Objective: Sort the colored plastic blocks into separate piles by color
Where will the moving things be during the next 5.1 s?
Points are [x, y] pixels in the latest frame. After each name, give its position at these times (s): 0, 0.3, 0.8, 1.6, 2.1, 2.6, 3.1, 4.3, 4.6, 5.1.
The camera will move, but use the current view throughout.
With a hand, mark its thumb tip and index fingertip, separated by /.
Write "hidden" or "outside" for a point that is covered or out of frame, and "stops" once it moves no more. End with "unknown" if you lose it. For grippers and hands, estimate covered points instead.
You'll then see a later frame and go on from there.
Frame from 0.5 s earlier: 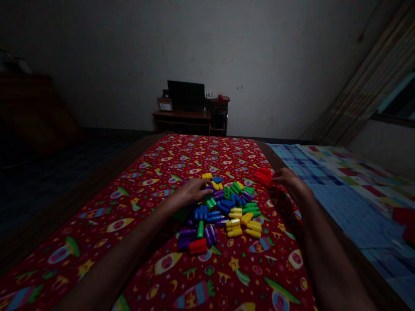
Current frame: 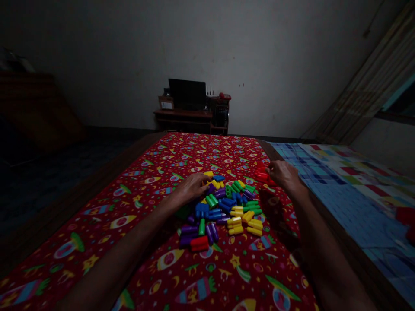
red plastic block: [199, 244] [199, 244] [237, 209] [273, 176] [273, 177] hidden hidden hidden hidden hidden
pile of mixed-color blocks: [220, 211] [220, 211] [220, 211] [220, 211] [220, 211] [220, 211] [220, 211] [213, 213] [202, 226] [199, 223]
left hand: [208, 186]/[212, 182] [207, 183]/[211, 180] [207, 181]/[209, 179] [207, 182]/[210, 183] [207, 182]/[209, 183] [207, 183]/[210, 183] [207, 183]/[210, 184] [214, 174]/[218, 175] [203, 185]/[206, 187] [176, 192]/[184, 184]
right hand: [267, 170]/[267, 172] [207, 224]/[208, 222] [206, 250]/[189, 235] [277, 174]/[271, 174] [284, 186]/[283, 186] [281, 187]/[279, 187] [267, 155]/[266, 160] unknown

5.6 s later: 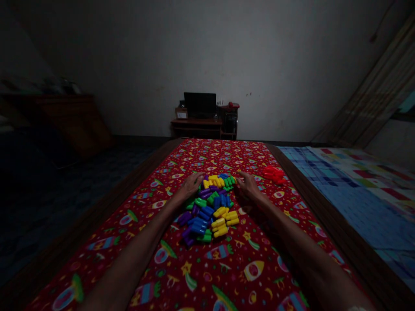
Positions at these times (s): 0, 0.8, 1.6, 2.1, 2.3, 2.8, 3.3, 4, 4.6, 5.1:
yellow plastic block: hidden [213, 176] [213, 176] [213, 176] [213, 176] [222, 172] [242, 170] hidden hidden hidden
yellow plastic block: hidden hidden [215, 174] [215, 174] [215, 174] [215, 174] [215, 174] [226, 159] [241, 166] hidden
left hand: [203, 177]/[206, 175] [208, 181]/[206, 185] stops
right hand: [235, 179]/[231, 175] [247, 173]/[246, 170] [247, 169]/[246, 165] [248, 169]/[246, 167] [227, 173]/[222, 169] [223, 176]/[223, 177] [244, 168]/[243, 166] [227, 168]/[225, 165] [241, 160]/[239, 163] [222, 180]/[218, 175]

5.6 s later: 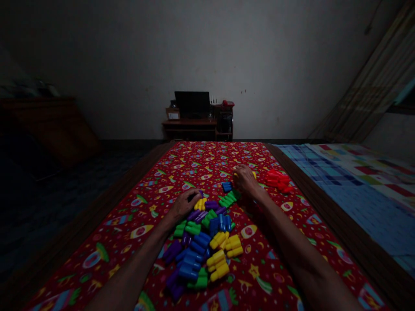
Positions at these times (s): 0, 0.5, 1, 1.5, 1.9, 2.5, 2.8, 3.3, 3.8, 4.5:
yellow plastic block: [200, 204] [198, 203] [204, 202] [237, 179] [239, 180] hidden hidden hidden hidden hidden
yellow plastic block: [218, 240] [218, 240] [218, 240] [218, 240] [218, 240] [218, 240] [220, 247] [243, 189] [251, 187] [252, 187]
right hand: [235, 176]/[231, 177] [204, 204]/[197, 196] [207, 197]/[197, 192] [239, 176]/[236, 175] [222, 198]/[219, 202] [208, 210]/[205, 205] [224, 251]/[219, 244] [243, 195]/[241, 187] [253, 189]/[255, 188] [229, 238]/[230, 236]

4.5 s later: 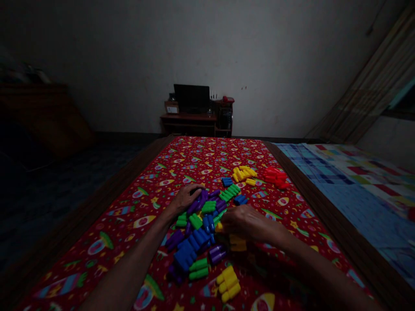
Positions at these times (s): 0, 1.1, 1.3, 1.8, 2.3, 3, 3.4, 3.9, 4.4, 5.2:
yellow plastic block: [220, 227] [246, 184] [246, 184] hidden hidden hidden hidden hidden hidden hidden
yellow plastic block: [237, 243] hidden hidden [251, 182] [253, 176] [257, 181] [257, 181] hidden hidden hidden
yellow plastic block: [228, 284] [228, 284] [228, 284] [228, 284] [228, 284] hidden hidden [249, 184] [246, 185] [254, 176]
left hand: [201, 190]/[205, 190] [202, 190]/[205, 191] [202, 190]/[205, 190] [202, 190]/[205, 190] [201, 190]/[205, 191] [201, 190]/[204, 190] [201, 190]/[204, 190] [201, 190]/[204, 190] [201, 190]/[205, 190] [201, 200]/[198, 203]
right hand: [229, 228]/[229, 227] [234, 252]/[226, 241] [234, 250]/[223, 239] [246, 189]/[242, 182] [248, 173]/[244, 170] [211, 286]/[208, 269] [226, 263]/[214, 252] [255, 173]/[250, 170] [248, 190]/[244, 183] [256, 173]/[253, 173]

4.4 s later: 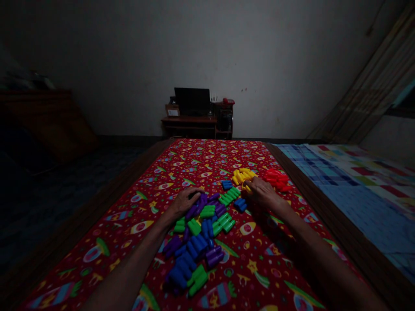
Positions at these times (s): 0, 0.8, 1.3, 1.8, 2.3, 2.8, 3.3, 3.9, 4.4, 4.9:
yellow plastic block: [247, 187] [254, 178] hidden hidden hidden hidden hidden hidden hidden hidden
yellow plastic block: hidden hidden hidden [196, 212] [199, 189] [229, 180] [246, 183] [247, 184] hidden hidden
left hand: [200, 194]/[204, 194] [200, 204]/[197, 207] [199, 220]/[200, 211] [195, 205]/[198, 199] [204, 197]/[201, 189] [215, 197]/[219, 180] [199, 185]/[203, 181] [190, 184]/[196, 183] [191, 186]/[197, 189] [193, 187]/[198, 190]
right hand: [249, 193]/[245, 185] [257, 175]/[254, 175] [254, 173]/[251, 176] [246, 175]/[243, 179] [252, 168]/[248, 170] [235, 182]/[233, 181] [253, 178]/[246, 173] [217, 205]/[214, 192] [243, 181]/[249, 166] [238, 182]/[246, 169]

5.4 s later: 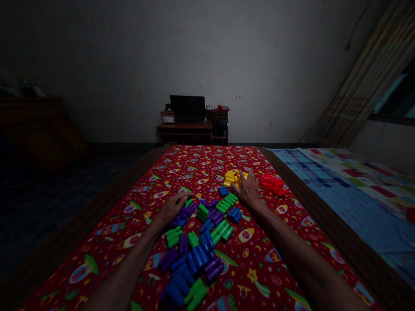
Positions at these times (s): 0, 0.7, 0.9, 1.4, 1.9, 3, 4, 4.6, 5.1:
pile of mixed-color blocks: [195, 244] [195, 244] [195, 244] [195, 244] [195, 244] [196, 241] [196, 255] [199, 254] [199, 257]
left hand: [190, 196]/[194, 197] [188, 197]/[194, 197] [189, 198]/[194, 197] [188, 198]/[193, 198] [187, 198]/[193, 197] [192, 196]/[199, 198] [199, 253]/[201, 248] [182, 245]/[185, 228] [189, 250]/[189, 227]
right hand: [232, 185]/[238, 171] [224, 183]/[226, 178] [227, 183]/[228, 177] [234, 188]/[237, 173] [230, 182]/[231, 171] [214, 202]/[210, 198] [219, 254]/[215, 247] [223, 281]/[217, 274] [270, 206]/[268, 211]

